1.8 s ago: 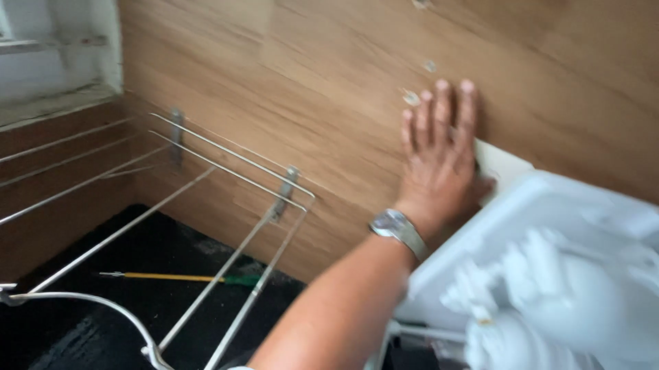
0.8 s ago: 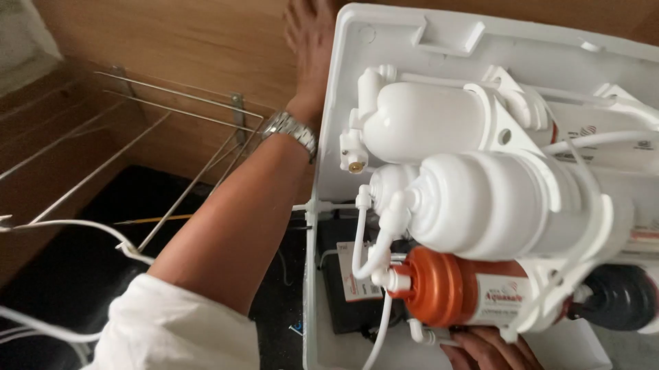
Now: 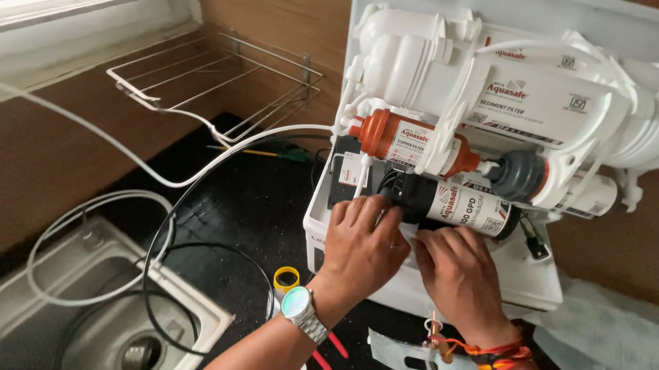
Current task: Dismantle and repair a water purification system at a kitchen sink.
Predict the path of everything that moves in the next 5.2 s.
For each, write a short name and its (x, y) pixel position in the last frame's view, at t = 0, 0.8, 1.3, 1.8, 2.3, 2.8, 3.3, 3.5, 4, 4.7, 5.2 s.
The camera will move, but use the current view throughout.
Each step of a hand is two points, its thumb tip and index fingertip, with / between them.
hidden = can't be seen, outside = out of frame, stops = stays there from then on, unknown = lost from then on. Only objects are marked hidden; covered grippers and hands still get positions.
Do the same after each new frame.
short white pump tube: (411, 234) (414, 224) (414, 228) (420, 226) (424, 228) (426, 207) (422, 203) (417, 204) (428, 205) (413, 204) (461, 232)
left hand: (399, 237)/(400, 209) (415, 233)/(408, 217) (412, 232)/(407, 216) (419, 231)/(410, 218) (418, 227)/(414, 211) (426, 213)/(415, 195) (431, 210)/(422, 200) (433, 206)/(424, 199) (430, 208)/(419, 201) (411, 210)/(425, 205) (407, 194)/(390, 213)
right hand: (418, 247)/(422, 236) (437, 239)/(433, 241) (437, 238)/(434, 236) (437, 240)/(437, 234) (436, 240)/(437, 235) (439, 210)/(441, 207) (426, 195)/(449, 219) (422, 196)/(439, 218) (432, 196)/(443, 218) (420, 199)/(412, 210) (410, 259)/(428, 260)

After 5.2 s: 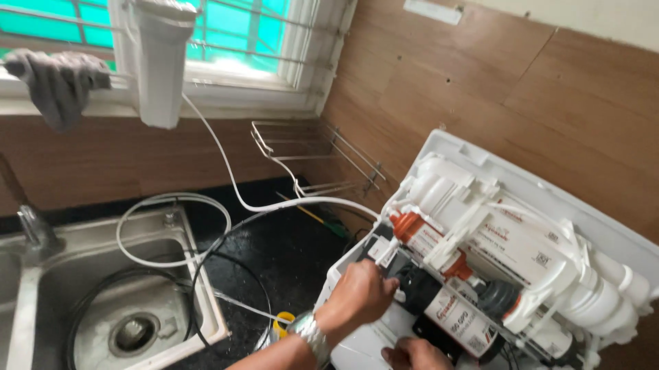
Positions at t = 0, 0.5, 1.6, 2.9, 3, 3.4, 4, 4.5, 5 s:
small white elbow fitting: (397, 294) (392, 291) (392, 292) (390, 283) (396, 293) (392, 289) (386, 290) (383, 291) (380, 293)
short white pump tube: (436, 343) outside outside outside outside outside outside outside outside
left hand: (397, 282)/(381, 292) (405, 296)/(395, 310) (392, 286)/(386, 310) (394, 283)/(388, 301) (396, 282)/(394, 307) (400, 292)/(380, 288) (387, 304)/(377, 301) (391, 291)/(391, 282) (366, 303)/(390, 296)
right hand: (387, 352)/(404, 362) (383, 360)/(395, 364) (381, 366)/outside outside outside outside outside outside outside

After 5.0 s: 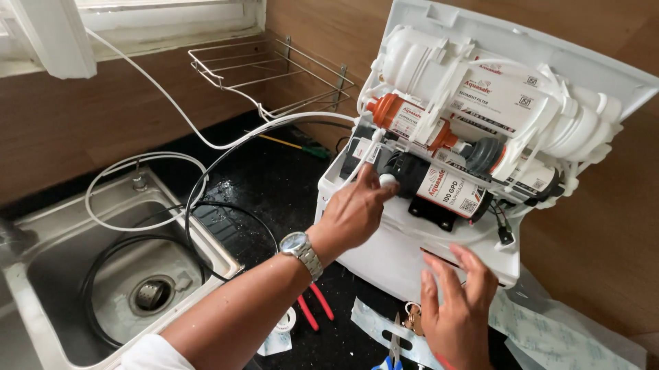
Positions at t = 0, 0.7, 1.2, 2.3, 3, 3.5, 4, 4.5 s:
small white elbow fitting: (387, 182) (388, 179) (392, 188) (393, 186) (302, 291) (316, 295) (306, 274) (292, 275)
white thread seal tape roll: (285, 320) (285, 320) (285, 320) (318, 331) (364, 306) (349, 304) (331, 265) (319, 272)
left hand: (376, 194)/(396, 183) (367, 193)/(386, 174) (387, 198)/(391, 192) (383, 195)/(394, 178) (307, 284)/(315, 281) (341, 304)/(338, 288) (329, 263)/(327, 286) (313, 289)/(323, 257)
right hand: (423, 276)/(428, 257) (416, 311)/(425, 294) (333, 319)/(333, 298) (321, 347)/(325, 336) (368, 320)/(370, 300) (352, 319)/(347, 297) (338, 293)/(339, 273) (336, 291)/(334, 280)

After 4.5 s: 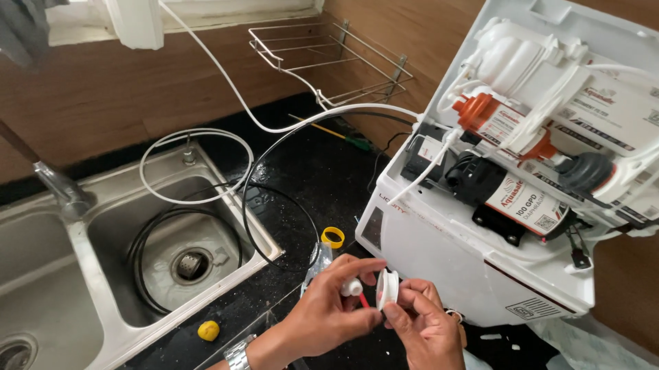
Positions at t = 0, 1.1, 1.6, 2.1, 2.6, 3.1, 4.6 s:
small white elbow fitting: (352, 288) (357, 291) (360, 292) (355, 284) (376, 247) (384, 278) (406, 328)
white thread seal tape roll: (387, 291) (390, 286) (386, 287) (398, 276) (394, 239) (396, 269) (444, 301)
left hand: (378, 308)/(384, 272) (381, 304)/(387, 274) (374, 302)/(367, 286) (352, 285)/(362, 276) (373, 252)/(379, 242) (379, 281)/(381, 260) (402, 323)/(403, 319)
right hand: (390, 306)/(386, 292) (388, 309)/(382, 292) (382, 304)/(381, 290) (398, 283)/(394, 281) (393, 244)/(387, 241) (393, 272)/(383, 267) (435, 310)/(413, 295)

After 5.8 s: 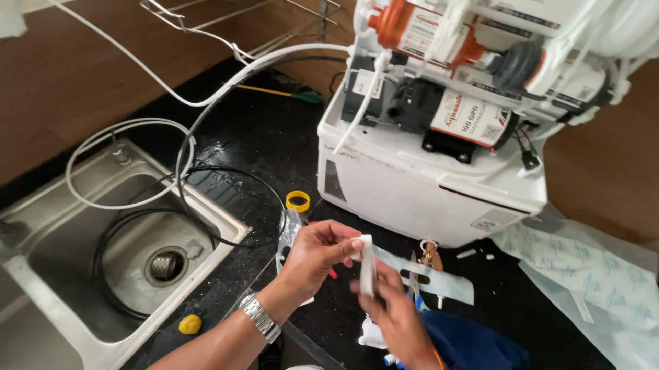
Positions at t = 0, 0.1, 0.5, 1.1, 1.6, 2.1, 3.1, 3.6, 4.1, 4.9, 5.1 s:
small white elbow fitting: (360, 246) (362, 248) (361, 247) (357, 259) (363, 251) (362, 249) (362, 254) (360, 254) (356, 249) (361, 261) (361, 258)
white thread seal tape roll: (368, 277) (370, 291) (368, 291) (374, 277) (370, 278) (375, 289) (369, 294) (370, 298) (359, 295) (368, 227) (372, 270)
right hand: (365, 295)/(359, 279) (365, 304)/(361, 284) (363, 303)/(359, 284) (371, 280)/(376, 236) (372, 287)/(358, 278) (372, 301)/(369, 274) (378, 286)/(370, 260) (364, 297)/(368, 260) (355, 311)/(348, 295) (376, 235)/(356, 229) (365, 292)/(363, 269)

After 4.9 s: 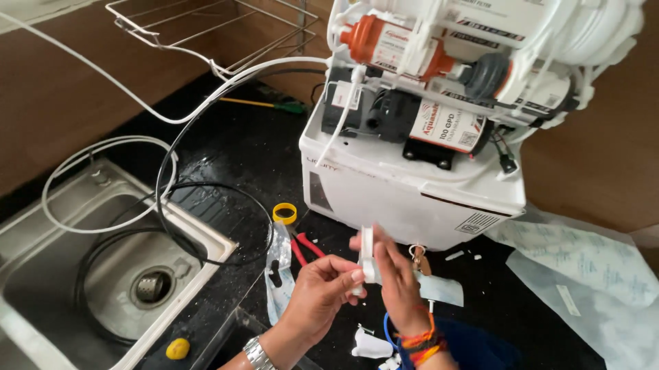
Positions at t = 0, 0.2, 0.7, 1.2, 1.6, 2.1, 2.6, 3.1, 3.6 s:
small white elbow fitting: (361, 281) (362, 277) (354, 274) (356, 267) (359, 272) (359, 276) (350, 261) (340, 272) (347, 267)
white thread seal tape roll: (368, 246) (373, 289) (370, 292) (364, 312) (367, 294) (367, 240) (356, 297) (354, 250) (362, 260)
left hand: (358, 271)/(357, 271) (355, 267)/(355, 266) (355, 265)/(352, 263) (353, 261)/(350, 260) (354, 265)/(352, 264) (356, 265)/(353, 266) (346, 255)/(345, 255) (340, 261)/(339, 261) (342, 260)/(341, 259)
right hand: (376, 255)/(356, 248) (366, 312)/(363, 287) (371, 299)/(369, 268) (362, 323)/(355, 310) (370, 306)/(363, 295) (378, 246)/(368, 221) (355, 310)/(350, 308) (349, 269)/(346, 254) (357, 271)/(355, 262)

